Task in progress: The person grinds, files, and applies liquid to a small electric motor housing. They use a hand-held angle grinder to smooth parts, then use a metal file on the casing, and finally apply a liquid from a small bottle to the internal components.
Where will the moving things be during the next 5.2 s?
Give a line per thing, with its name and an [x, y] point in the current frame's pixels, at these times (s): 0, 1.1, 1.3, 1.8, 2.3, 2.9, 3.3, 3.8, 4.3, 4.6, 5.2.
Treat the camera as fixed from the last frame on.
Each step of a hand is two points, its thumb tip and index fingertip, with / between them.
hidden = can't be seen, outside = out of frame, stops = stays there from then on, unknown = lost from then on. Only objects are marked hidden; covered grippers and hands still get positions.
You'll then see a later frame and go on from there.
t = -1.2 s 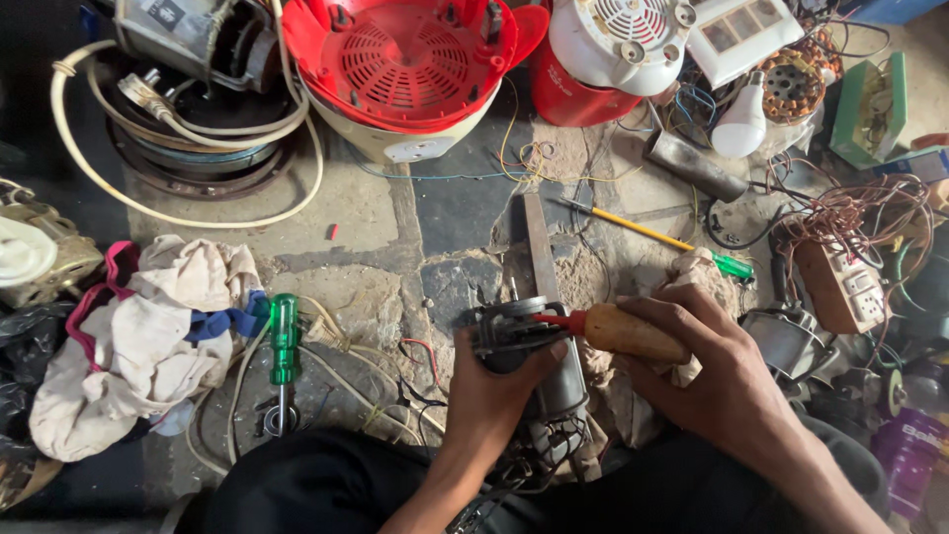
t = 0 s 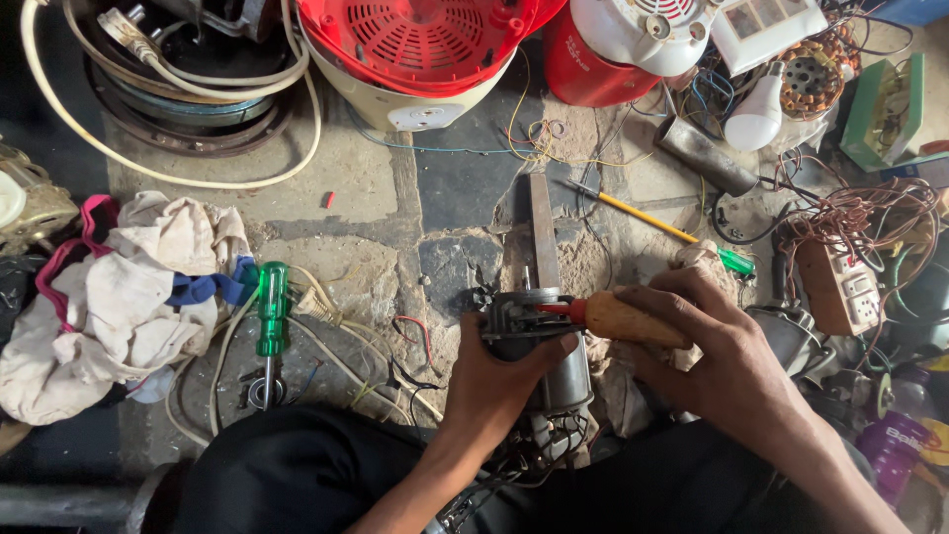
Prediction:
orange oil bottle with red nozzle: [626, 319] [619, 319] [634, 315] [686, 192] [686, 183] [707, 199] stops
left hand: [567, 341]/[517, 322] [566, 338]/[522, 325] [563, 340]/[524, 324] [566, 340]/[511, 305] [567, 340]/[501, 303] [572, 329]/[536, 306] [541, 310]/[505, 298] [545, 315]/[520, 301] [547, 322]/[522, 304] [543, 317]/[513, 299] [540, 318]/[512, 295]
right hand: [628, 355]/[624, 286] [631, 359]/[628, 288] [644, 348]/[651, 279] [664, 209]/[680, 181] [648, 197]/[688, 182] [569, 373]/[574, 322] [563, 362]/[558, 317] [549, 361]/[584, 311] [548, 364]/[583, 312] [549, 367]/[583, 313] [552, 370]/[574, 312]

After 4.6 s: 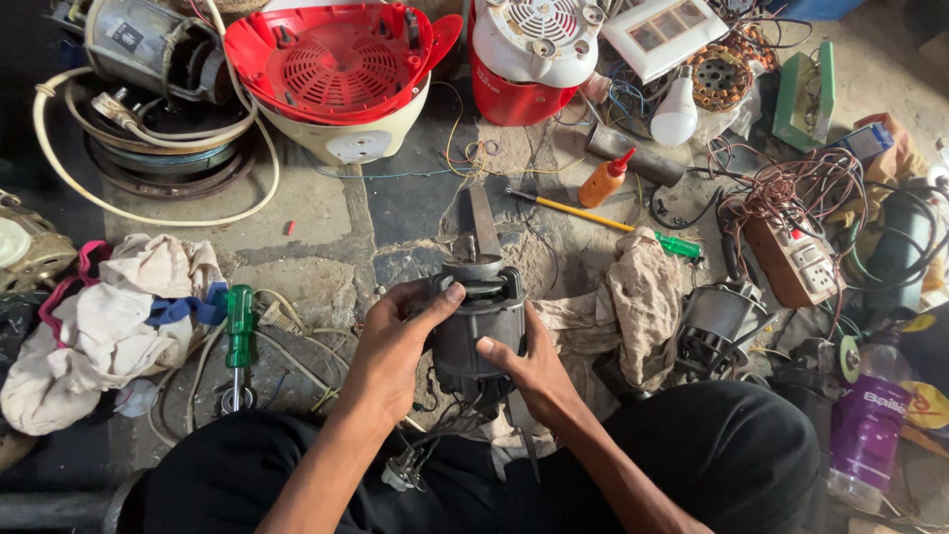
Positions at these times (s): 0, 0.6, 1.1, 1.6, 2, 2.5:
left hand: [453, 293]/[439, 287] [451, 294]/[438, 284] [450, 292]/[438, 285] [449, 293]/[439, 286] [454, 300]/[438, 290] [437, 280]/[443, 300]
right hand: [485, 348]/[531, 306] [483, 347]/[518, 304] [482, 348]/[522, 304] [481, 349]/[507, 301] [482, 351]/[510, 299] [479, 350]/[523, 304]

